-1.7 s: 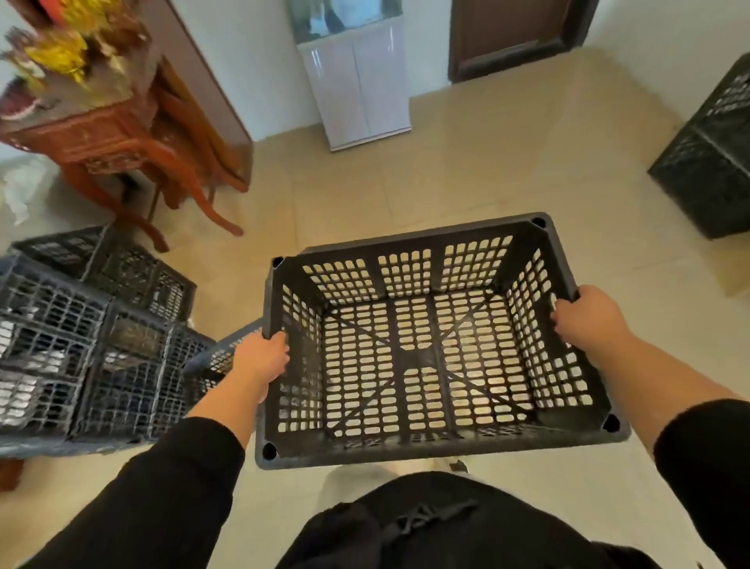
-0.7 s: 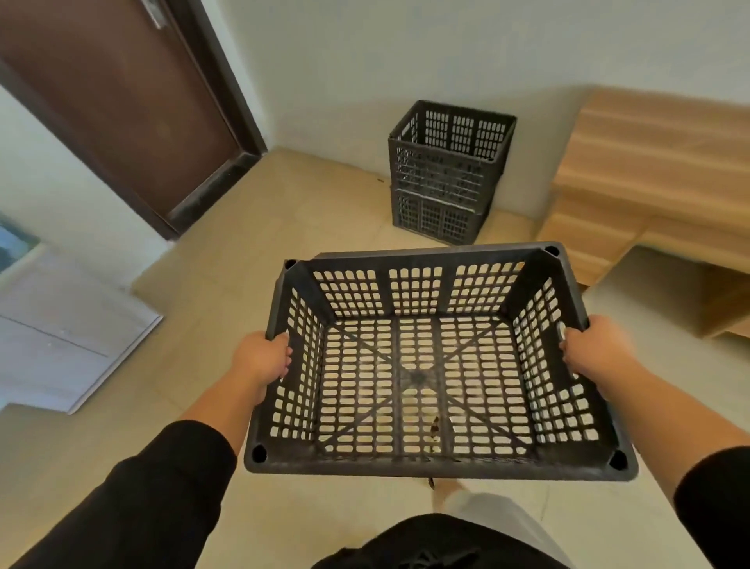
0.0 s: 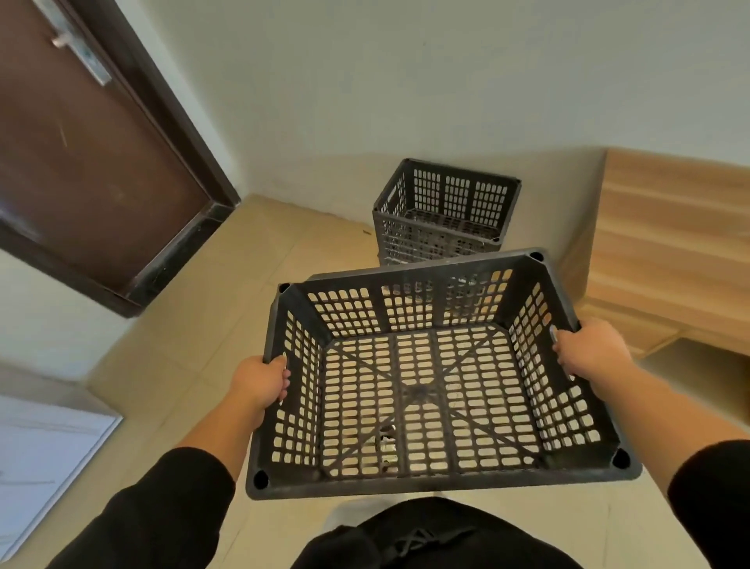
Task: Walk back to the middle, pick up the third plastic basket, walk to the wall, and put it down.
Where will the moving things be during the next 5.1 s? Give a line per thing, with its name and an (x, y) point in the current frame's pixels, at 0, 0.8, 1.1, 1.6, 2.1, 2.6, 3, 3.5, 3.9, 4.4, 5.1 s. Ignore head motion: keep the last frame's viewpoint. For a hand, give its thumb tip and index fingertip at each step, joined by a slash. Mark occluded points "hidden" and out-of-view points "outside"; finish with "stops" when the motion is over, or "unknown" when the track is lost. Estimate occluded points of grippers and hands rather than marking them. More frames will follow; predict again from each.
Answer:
black plastic basket: (424, 378) (458, 183) (462, 154) (450, 129) (457, 121) (455, 122) (452, 123) (452, 127) (452, 122) stops
left hand: (282, 359)/(286, 372) (362, 163)/(363, 172) (372, 139)/(371, 150) (382, 118)/(382, 129) (391, 115)/(390, 124) (390, 114)/(387, 124) (387, 117)/(385, 126) (385, 123)/(383, 129) (385, 118)/(384, 121) (386, 119)/(384, 122) (384, 131)/(378, 117)
right hand: (554, 333)/(559, 341) (560, 182)/(566, 192) (556, 152)/(561, 160) (532, 136)/(535, 146) (538, 131)/(542, 141) (532, 135)/(540, 142) (533, 140)/(538, 145) (533, 142)/(539, 147) (530, 136)/(536, 140) (529, 135)/(538, 140) (514, 148)/(534, 151)

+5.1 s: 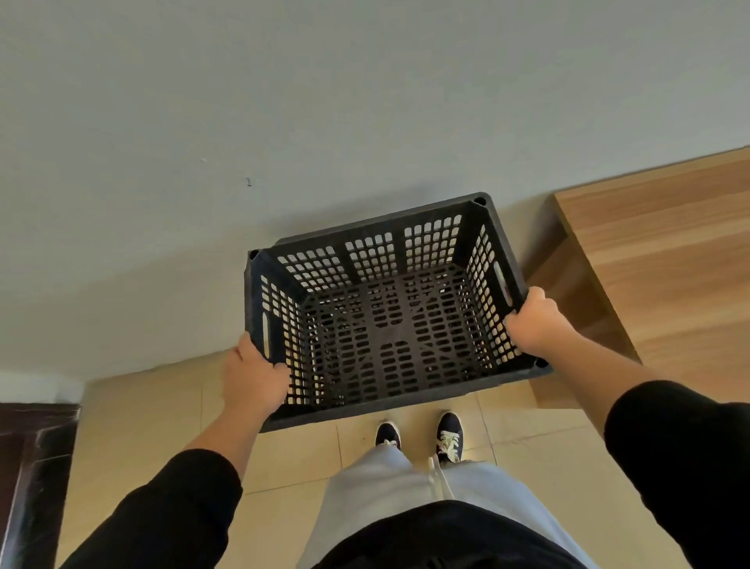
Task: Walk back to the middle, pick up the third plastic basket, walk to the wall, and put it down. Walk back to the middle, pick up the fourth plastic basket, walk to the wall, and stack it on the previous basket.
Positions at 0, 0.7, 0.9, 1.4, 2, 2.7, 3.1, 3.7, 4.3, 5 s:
black plastic basket: (387, 317) (418, 327) stops
left hand: (280, 365)/(249, 338) (418, 394)/(423, 351) (507, 469)/(519, 420) outside outside unknown
right hand: (509, 317)/(528, 297) (529, 457)/(560, 435) outside/(659, 556) outside unknown

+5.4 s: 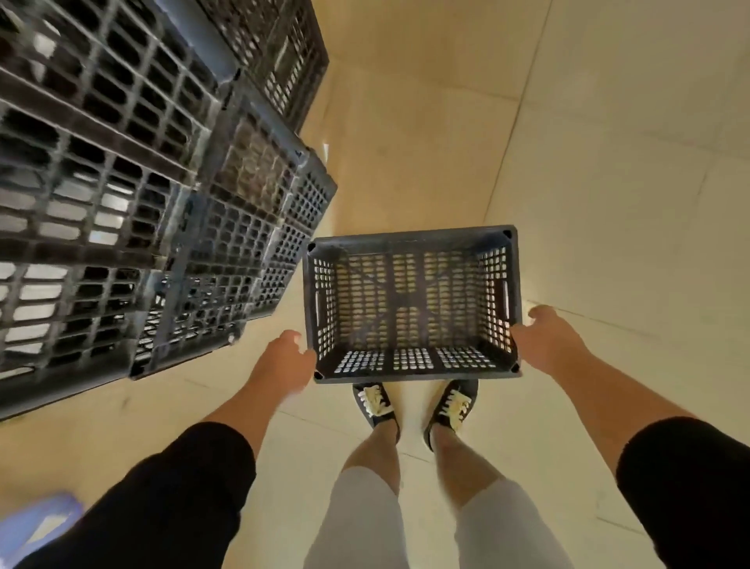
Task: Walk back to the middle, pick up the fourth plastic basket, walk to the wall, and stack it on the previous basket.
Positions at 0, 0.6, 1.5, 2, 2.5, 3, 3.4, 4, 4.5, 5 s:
black plastic basket: (411, 305) (413, 302) (460, 386) (715, 544) outside outside outside hidden hidden hidden
left hand: (309, 348)/(298, 336) (317, 307)/(314, 310) (282, 310)/(283, 321) (503, 329)/(500, 350) outside outside unknown
right hand: (520, 327)/(532, 318) (504, 293)/(516, 290) (692, 434)/(685, 435) outside outside unknown

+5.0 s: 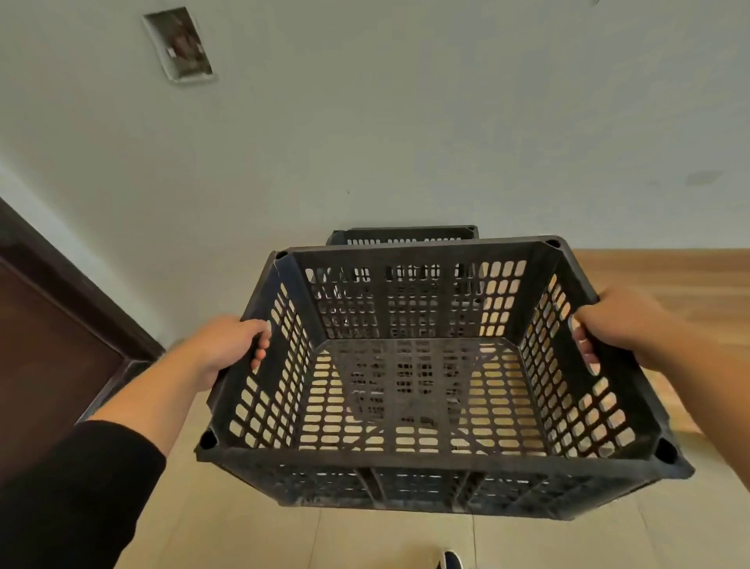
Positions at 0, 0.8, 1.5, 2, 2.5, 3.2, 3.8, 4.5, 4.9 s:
black plastic basket: (424, 378) (383, 216) (387, 196) (390, 200) (391, 201) (389, 205) stops
left hand: (268, 331)/(268, 346) (279, 176)/(282, 183) (297, 168)/(299, 175) (299, 175)/(302, 180) (301, 176)/(305, 181) (302, 176)/(302, 184) stops
right hand: (581, 327)/(576, 338) (492, 168)/(489, 180) (478, 157)/(475, 161) (482, 161)/(479, 165) (485, 162)/(481, 166) (485, 168)/(487, 176) (480, 170)/(480, 177) (483, 172)/(490, 167) (483, 174)/(493, 169)

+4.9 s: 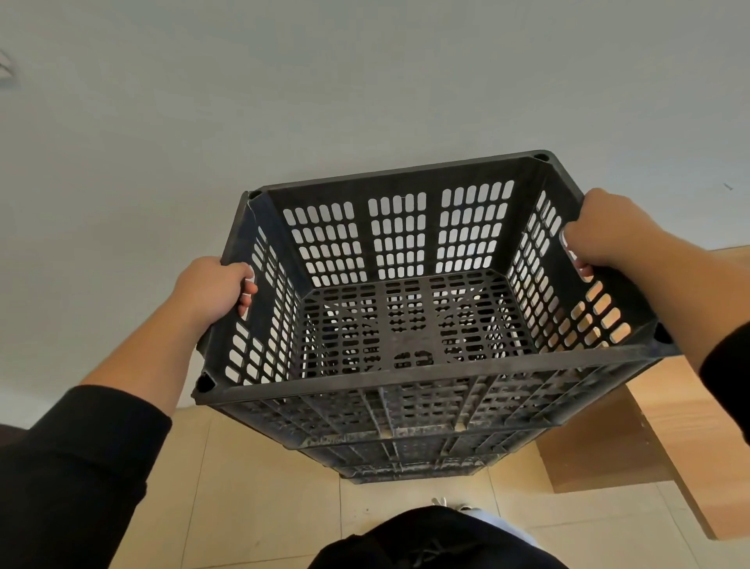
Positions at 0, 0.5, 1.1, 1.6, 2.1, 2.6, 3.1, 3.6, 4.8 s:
left hand: (247, 271)/(253, 284) (246, 273)/(254, 282) (241, 271)/(247, 280) (303, 267)/(267, 228) (408, 305)/(380, 269) (411, 316)/(385, 279) (321, 246)/(302, 208) (304, 252)/(278, 213) (378, 228)/(360, 168)
right hand: (578, 241)/(592, 228) (576, 245)/(587, 225) (577, 235)/(588, 218) (515, 248)/(541, 210) (437, 306)/(449, 289) (436, 308)/(444, 295) (519, 197)/(528, 156) (516, 224)/(536, 175) (422, 208)/(427, 159)

